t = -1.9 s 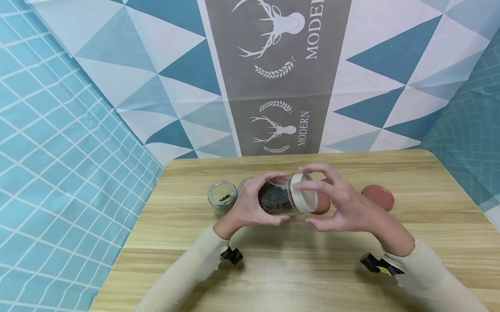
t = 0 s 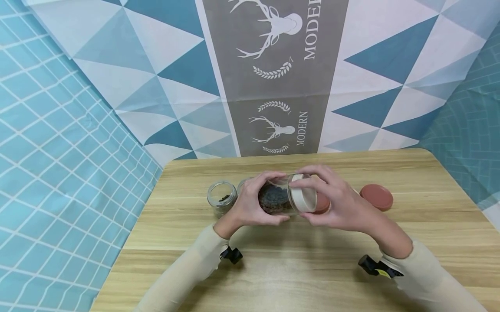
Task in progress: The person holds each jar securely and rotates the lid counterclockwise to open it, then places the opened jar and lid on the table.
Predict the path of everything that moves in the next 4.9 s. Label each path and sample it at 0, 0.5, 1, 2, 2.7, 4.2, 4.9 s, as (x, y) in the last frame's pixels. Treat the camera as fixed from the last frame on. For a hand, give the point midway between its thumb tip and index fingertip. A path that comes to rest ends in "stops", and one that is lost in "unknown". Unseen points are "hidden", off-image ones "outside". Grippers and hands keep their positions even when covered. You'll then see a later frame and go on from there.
right hand: (293, 201) (293, 203) (302, 187) (296, 194) (299, 204) (293, 198) (296, 205)

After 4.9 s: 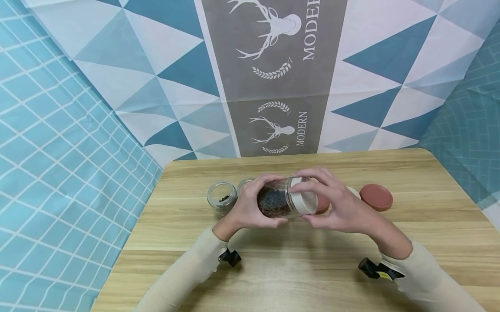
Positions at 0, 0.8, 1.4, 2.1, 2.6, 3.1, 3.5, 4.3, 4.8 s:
glass jar of coffee beans: (275, 199) (276, 203) (277, 201) (270, 194) (259, 191) (247, 188) stops
white jar lid: (304, 196) (302, 200) (314, 191) (337, 182) (360, 180) (382, 176) (405, 172) (409, 179) (407, 184)
left hand: (281, 200) (280, 204) (274, 203) (269, 197) (257, 194) (246, 190) stops
right hand: (295, 205) (293, 212) (306, 201) (326, 192) (349, 188) (371, 183) (395, 177) (399, 184) (396, 189)

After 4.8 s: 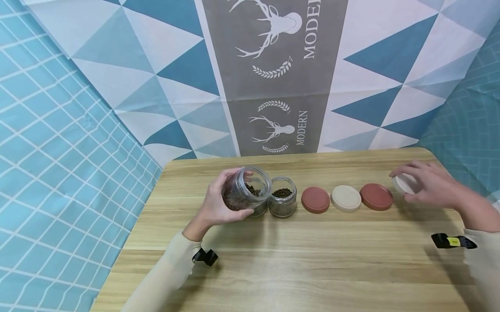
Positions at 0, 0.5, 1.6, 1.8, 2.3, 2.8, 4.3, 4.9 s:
glass jar of coffee beans: (246, 190) (247, 188) (244, 182) (239, 179) (208, 175) (180, 174) (181, 181) (189, 193)
white jar lid: (407, 184) (405, 190) (403, 195) stops
left hand: (244, 191) (245, 191) (241, 185) (236, 181) (206, 172) (176, 173) (174, 179) (184, 190)
right hand: (396, 188) (396, 194) (392, 198) stops

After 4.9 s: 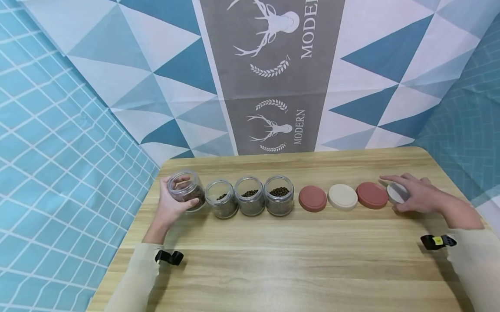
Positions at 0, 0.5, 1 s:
left hand: (181, 189) (186, 195) (188, 199)

